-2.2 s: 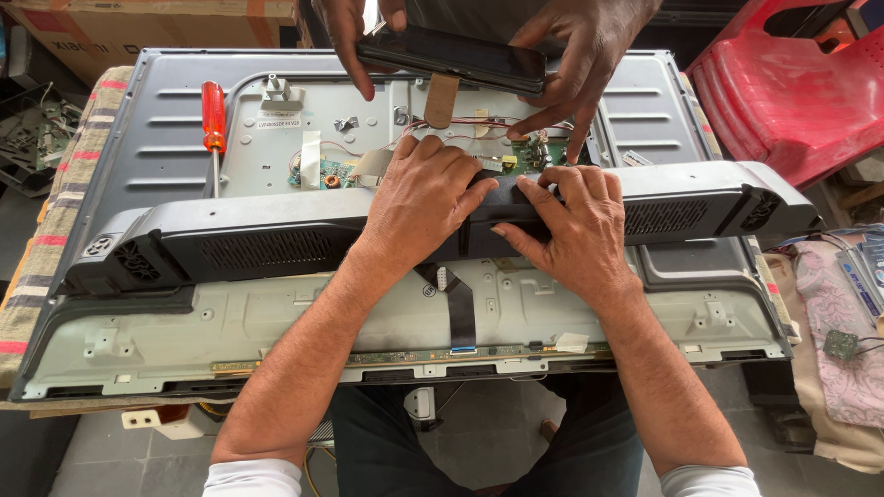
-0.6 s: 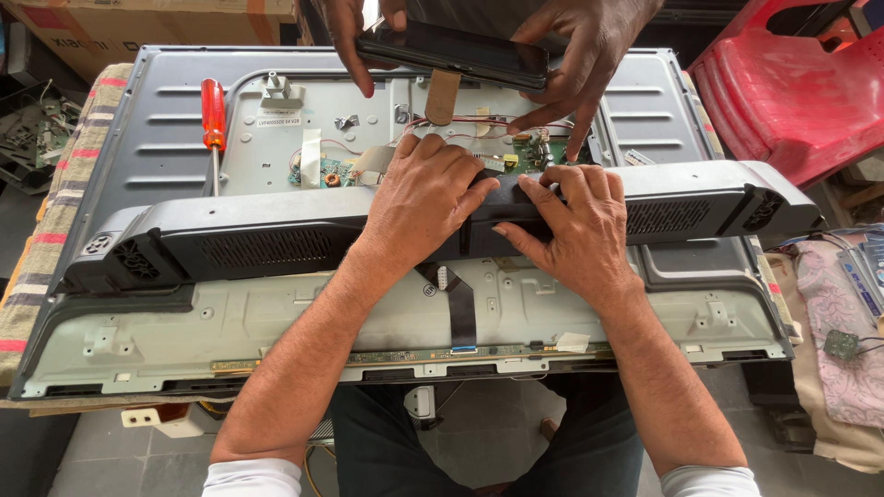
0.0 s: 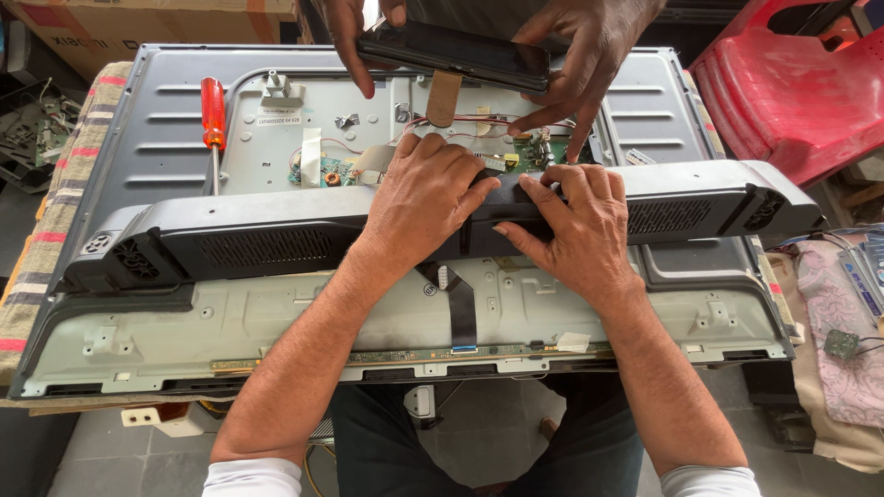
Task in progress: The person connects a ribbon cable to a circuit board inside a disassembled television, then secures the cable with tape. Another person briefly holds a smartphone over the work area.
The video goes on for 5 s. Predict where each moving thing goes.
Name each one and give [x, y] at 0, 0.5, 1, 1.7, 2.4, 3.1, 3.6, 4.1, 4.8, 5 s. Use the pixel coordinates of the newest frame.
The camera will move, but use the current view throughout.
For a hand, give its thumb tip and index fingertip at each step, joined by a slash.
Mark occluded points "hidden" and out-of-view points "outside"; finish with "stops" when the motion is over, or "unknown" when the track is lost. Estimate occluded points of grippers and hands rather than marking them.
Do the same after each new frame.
grey flat ribbon cable with white tape: [373, 159] [373, 159] [373, 158] [388, 167] [378, 185] [387, 184] [424, 131] [447, 128] stops
left hand: [494, 189]/[474, 173] [494, 190]/[472, 174] [493, 190]/[473, 176] [469, 251]/[466, 228] [396, 236]/[401, 218] [394, 240]/[395, 218] [420, 167]/[435, 144] [436, 178]/[445, 147] [437, 184]/[451, 150] [438, 186]/[452, 152]
right hand: [493, 237]/[525, 183] [493, 237]/[524, 183] [494, 236]/[523, 184] [503, 221]/[529, 173] [519, 226]/[521, 205] [432, 245]/[420, 253] [443, 188]/[440, 203] [464, 213]/[449, 215] [462, 215]/[455, 223] [460, 215]/[454, 225]

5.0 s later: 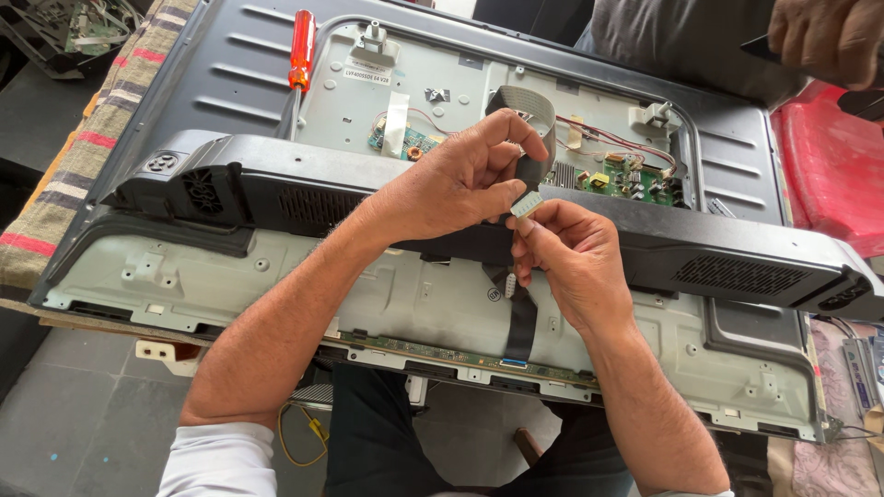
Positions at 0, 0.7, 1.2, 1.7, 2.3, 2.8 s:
grey flat ribbon cable with white tape: [539, 133] [537, 132] [518, 134] [498, 139] [489, 141] [480, 140]
left hand: [515, 188]/[539, 158] [511, 189]/[536, 158] [504, 190]/[525, 159] [483, 195]/[518, 160] [481, 182]/[486, 186] [477, 176]/[475, 188]
right hand: [525, 222]/[515, 231] [526, 230]/[515, 230] [528, 216]/[507, 228] [518, 206]/[497, 231] [630, 242]/[606, 230] [723, 235]/[692, 203]

